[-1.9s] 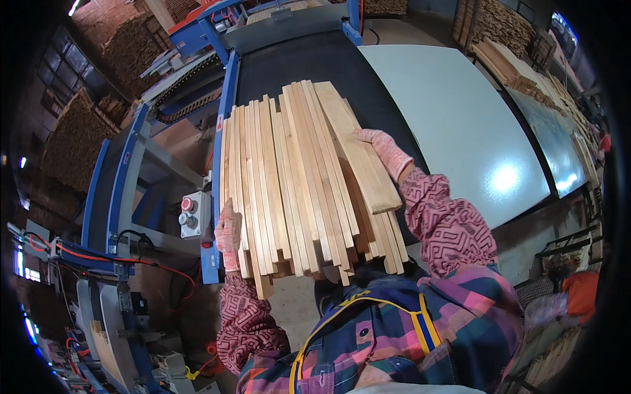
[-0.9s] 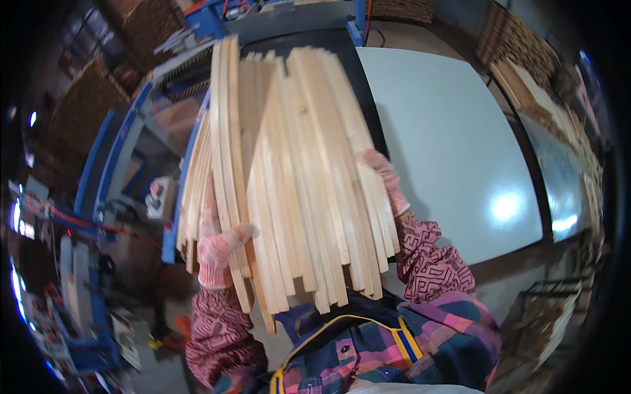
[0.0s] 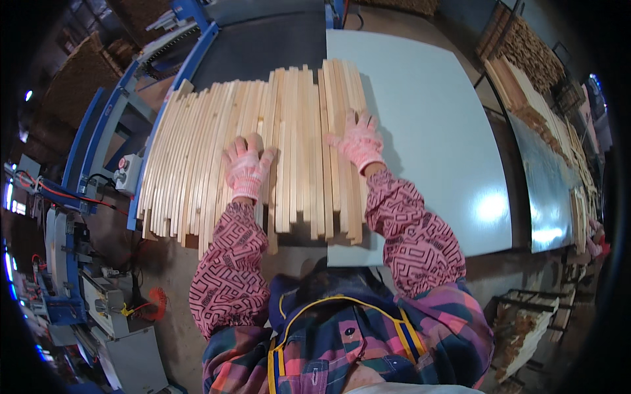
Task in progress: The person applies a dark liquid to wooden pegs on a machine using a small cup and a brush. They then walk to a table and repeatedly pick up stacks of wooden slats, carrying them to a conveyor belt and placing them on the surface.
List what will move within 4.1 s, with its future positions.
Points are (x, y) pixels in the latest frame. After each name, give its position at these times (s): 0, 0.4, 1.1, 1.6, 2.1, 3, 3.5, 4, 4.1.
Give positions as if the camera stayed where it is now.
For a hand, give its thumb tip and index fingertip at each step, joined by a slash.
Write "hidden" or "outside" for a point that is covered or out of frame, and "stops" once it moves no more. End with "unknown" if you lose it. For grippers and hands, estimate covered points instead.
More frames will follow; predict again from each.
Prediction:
bundle of pale wooden slats: (291, 150) (264, 169) (278, 166) (289, 168) (289, 168) hidden hidden hidden hidden
small bunch of wooden slats: (345, 148) (377, 170) (422, 180) (418, 184) (414, 176) (519, 216) hidden hidden hidden
left hand: (271, 152)/(253, 140) (197, 179)/(184, 166) (129, 174)/(119, 169) (125, 178)/(115, 174) (226, 182)/(209, 158) (503, 323)/(509, 317) (525, 291)/(524, 288) (548, 285)/(547, 282) (550, 279)/(549, 276)
right hand: (331, 138)/(355, 110) (377, 171)/(397, 142) (319, 192)/(344, 163) (401, 211)/(441, 194) (397, 210)/(432, 183) (481, 304)/(487, 298) (484, 335)/(480, 336) (536, 292)/(536, 291) (544, 282)/(542, 282)

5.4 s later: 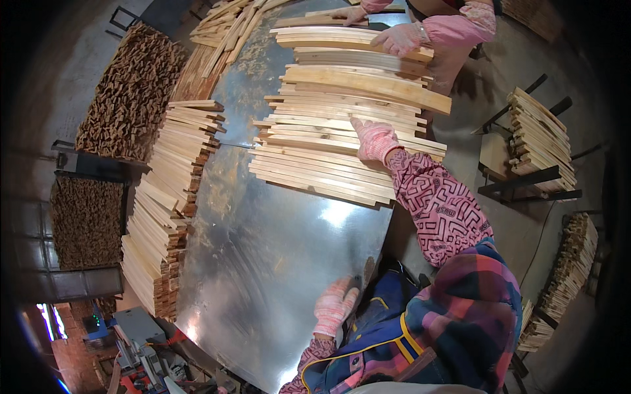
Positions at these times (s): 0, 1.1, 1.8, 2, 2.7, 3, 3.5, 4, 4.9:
handful of wide wooden slats: (367, 86) (373, 282) (417, 362) (467, 346) (486, 327) hidden hidden hidden hidden
bundle of thin wooden slats: (463, 331) (463, 331) (463, 331) (463, 331) (463, 331) (463, 331) (442, 338) (466, 349) (484, 342)
left hand: (358, 291)/(351, 278) (326, 349)/(325, 341) outside outside (407, 378)/(419, 368) (421, 360)/(421, 342) (436, 350)/(427, 336) (457, 373)/(453, 360) (449, 390)/(448, 380)
right hand: (367, 146)/(360, 122) outside/(328, 374) outside outside/(472, 385) (490, 351)/(494, 350) (482, 351)/(480, 350) (464, 346)/(468, 344) (483, 358)/(482, 359) (505, 345)/(506, 344)

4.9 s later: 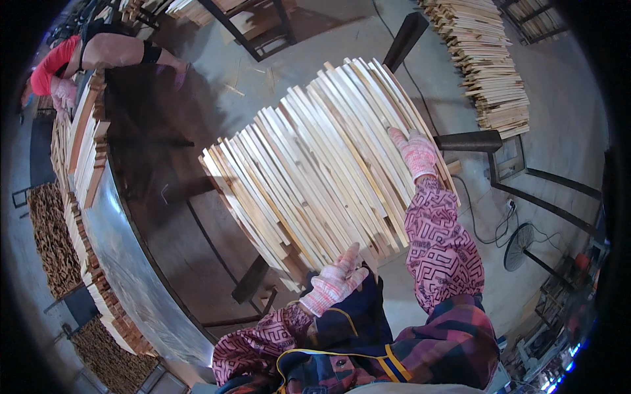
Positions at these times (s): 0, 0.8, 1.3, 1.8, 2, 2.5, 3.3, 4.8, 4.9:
bundle of thin wooden slats: (355, 158) (270, 212) (270, 212) hidden hidden hidden hidden hidden hidden
pair of wide brownish slats: hidden (81, 136) (81, 136) (81, 136) (81, 136) (82, 141) (76, 241) hidden hidden
left hand: (359, 262)/(355, 246) (233, 332)/(227, 311) (190, 316)/(183, 302) (128, 228)/(131, 223) (117, 215)/(120, 213) (105, 194)/(110, 194) (138, 278)/(140, 283) (122, 261)/(122, 267) (119, 252)/(118, 258)
right hand: (394, 131)/(414, 133) (232, 276)/(234, 259) (189, 305)/(194, 292) (91, 141)/(82, 127) (90, 118)/(77, 108) (90, 118)/(80, 111) (74, 236)/(80, 236) (91, 189)/(93, 181) (89, 180)/(90, 173)

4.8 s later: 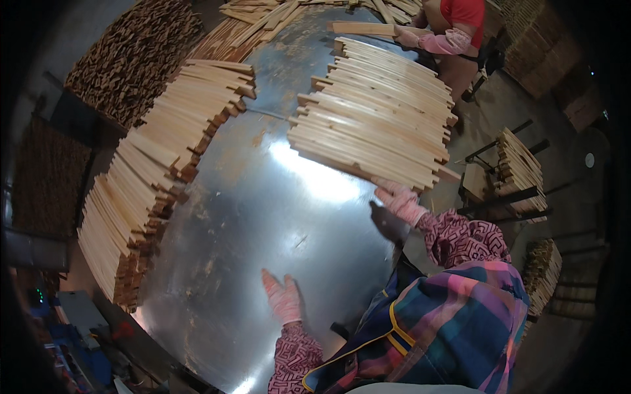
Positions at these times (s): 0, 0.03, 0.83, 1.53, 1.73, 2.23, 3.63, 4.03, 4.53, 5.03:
batch of pale wooden slats: (367, 143) (367, 143) (363, 135) (340, 225) (341, 240) (316, 274) stops
batch of pale wooden slats: (389, 84) (389, 84) (379, 85) (398, 157) (399, 166) (395, 192) (395, 68) (396, 55) (413, 160) (401, 175)
left hand: (289, 276)/(265, 271) (301, 268)/(276, 261) (400, 189)/(363, 187) (329, 275)/(314, 284) (345, 286)/(330, 302) (438, 274)/(420, 283) (458, 120)/(390, 116) (424, 108)/(371, 87) (401, 208)/(384, 198) (422, 235)/(407, 231)
right hand: (378, 192)/(376, 180) (382, 179)/(380, 166) (397, 56)/(406, 56) (411, 122)/(420, 124) (411, 133)/(412, 125) (425, 157)/(419, 153) (424, 54)/(419, 57) (422, 53)/(406, 55) (444, 133)/(430, 124) (424, 154)/(419, 148)

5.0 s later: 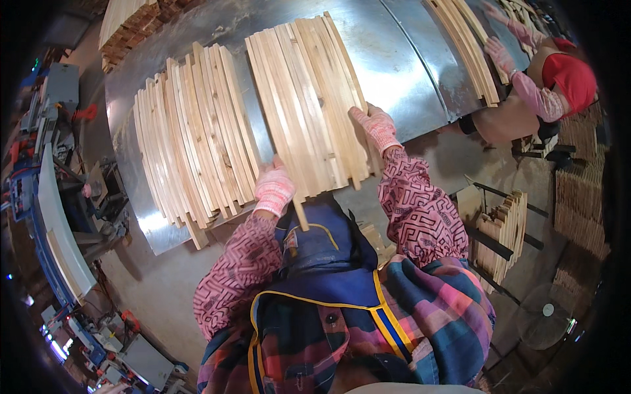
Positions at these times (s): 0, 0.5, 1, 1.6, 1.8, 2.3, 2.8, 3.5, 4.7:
batch of pale wooden slats: (311, 108) (277, 114) stops
wide knotty wooden slat: (350, 94) (350, 106) (331, 105) (321, 147) (329, 162) (460, 232) (343, 276) hidden hidden
wide grained wooden slat: hidden hidden hidden hidden hidden hidden hidden (239, 139) (368, 76)
left hand: (284, 176)/(275, 161) (334, 201)/(315, 181) (342, 178)/(321, 144) (244, 186)/(240, 160) (241, 185)/(244, 164) (230, 174)/(228, 162) (214, 135)/(212, 136) (215, 203)/(219, 178) (179, 199)/(163, 190)
right hand: (353, 110)/(364, 107) (354, 124)/(360, 124) (351, 133)/(352, 130) (315, 171)/(328, 165) (320, 189)/(330, 182) (420, 284)/(433, 281) (314, 294)/(318, 293) (307, 211)/(322, 185) (371, 124)/(384, 112)

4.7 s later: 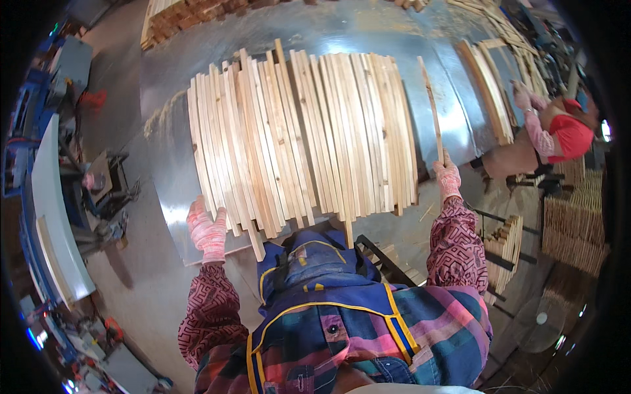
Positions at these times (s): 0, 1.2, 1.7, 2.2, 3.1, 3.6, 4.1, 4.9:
batch of pale wooden slats: (251, 143) (241, 143) (241, 143) (241, 143) (226, 164) (227, 162) (197, 242) (153, 243)
batch of pale wooden slats: (360, 133) (370, 127) (366, 131) (356, 118) (260, 138) (240, 164) (211, 252) (156, 262)
left hand: (226, 211)/(205, 197) (349, 146)/(321, 125) (346, 149)/(314, 133) (322, 147)/(292, 126) (215, 165)/(202, 151) (204, 166)/(186, 153) (167, 247)/(178, 236) (131, 285)/(141, 264)
right hand: (434, 160)/(441, 151) (427, 116)/(422, 119) (417, 131)/(414, 131) (432, 141)/(419, 138) (344, 127)/(343, 130) (316, 186)/(323, 186) (271, 267)/(282, 262) (217, 244)/(227, 232)

